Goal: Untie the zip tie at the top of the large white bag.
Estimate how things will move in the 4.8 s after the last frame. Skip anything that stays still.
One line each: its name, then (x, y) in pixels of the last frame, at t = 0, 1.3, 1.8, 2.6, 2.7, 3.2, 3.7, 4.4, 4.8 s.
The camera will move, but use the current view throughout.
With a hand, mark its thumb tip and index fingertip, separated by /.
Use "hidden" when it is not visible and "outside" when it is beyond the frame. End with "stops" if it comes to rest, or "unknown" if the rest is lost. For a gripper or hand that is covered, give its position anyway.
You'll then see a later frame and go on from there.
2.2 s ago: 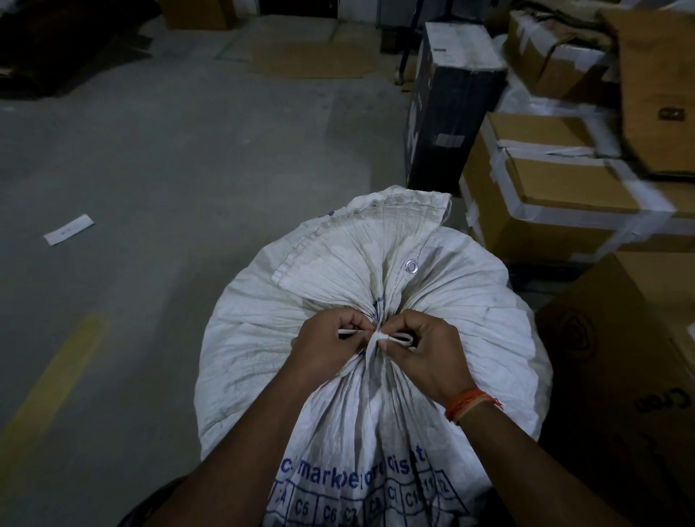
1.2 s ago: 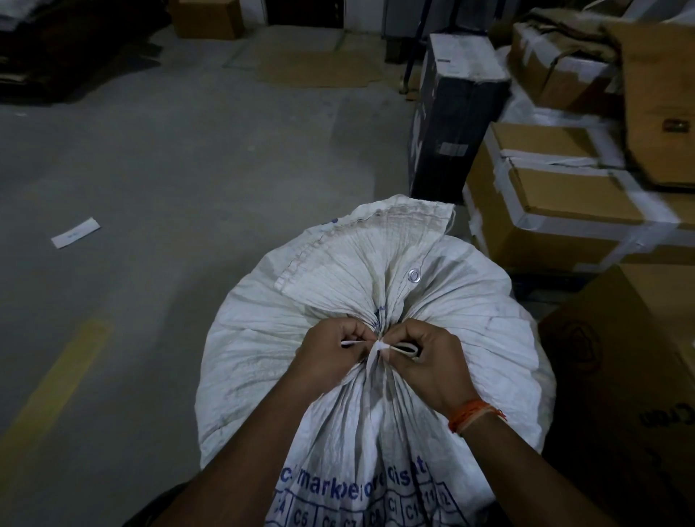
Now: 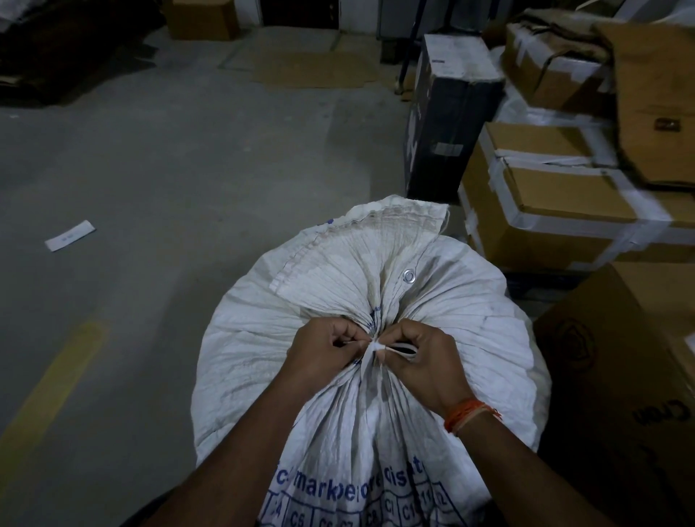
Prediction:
right hand: (378, 350)/(381, 346) (380, 351)/(383, 347) (379, 351)/(382, 347) (372, 351)/(383, 346) (376, 355)/(385, 348) (392, 359)/(395, 355) (395, 336)/(414, 379) (390, 354)/(395, 359) (389, 353)/(397, 359)

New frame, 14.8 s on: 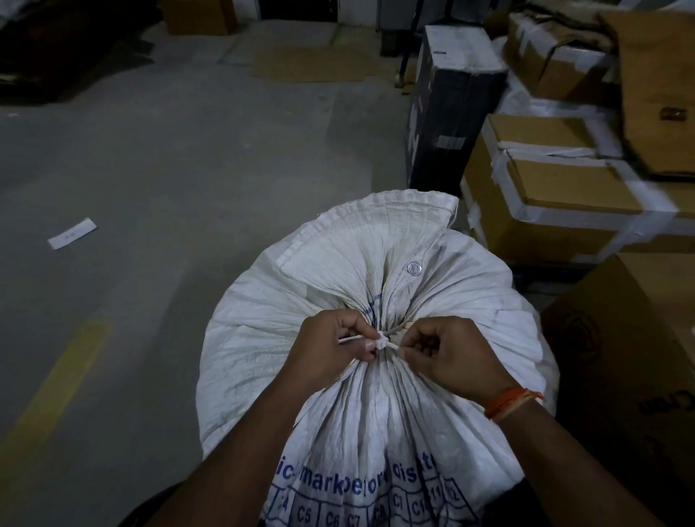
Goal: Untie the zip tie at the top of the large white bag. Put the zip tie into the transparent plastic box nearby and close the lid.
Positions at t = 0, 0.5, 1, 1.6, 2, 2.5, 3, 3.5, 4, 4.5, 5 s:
white zip tie: (382, 342) (383, 343) (378, 341) (418, 352) (450, 392) (504, 415) (544, 416) (662, 363) outside outside outside
left hand: (369, 344)/(372, 342) (372, 345)/(377, 343) (357, 332)/(364, 320) (348, 339)/(359, 331) (393, 345)/(413, 341) (419, 335)/(449, 340) (429, 329)/(467, 337) (530, 348)/(528, 342) outside outside outside
right hand: (400, 354)/(404, 352) (383, 355)/(388, 331) (385, 353)/(382, 333) (421, 368)/(410, 349) (480, 437)/(467, 414) (551, 485)/(548, 471) (549, 457)/(571, 455) (659, 472)/(663, 446) outside outside outside

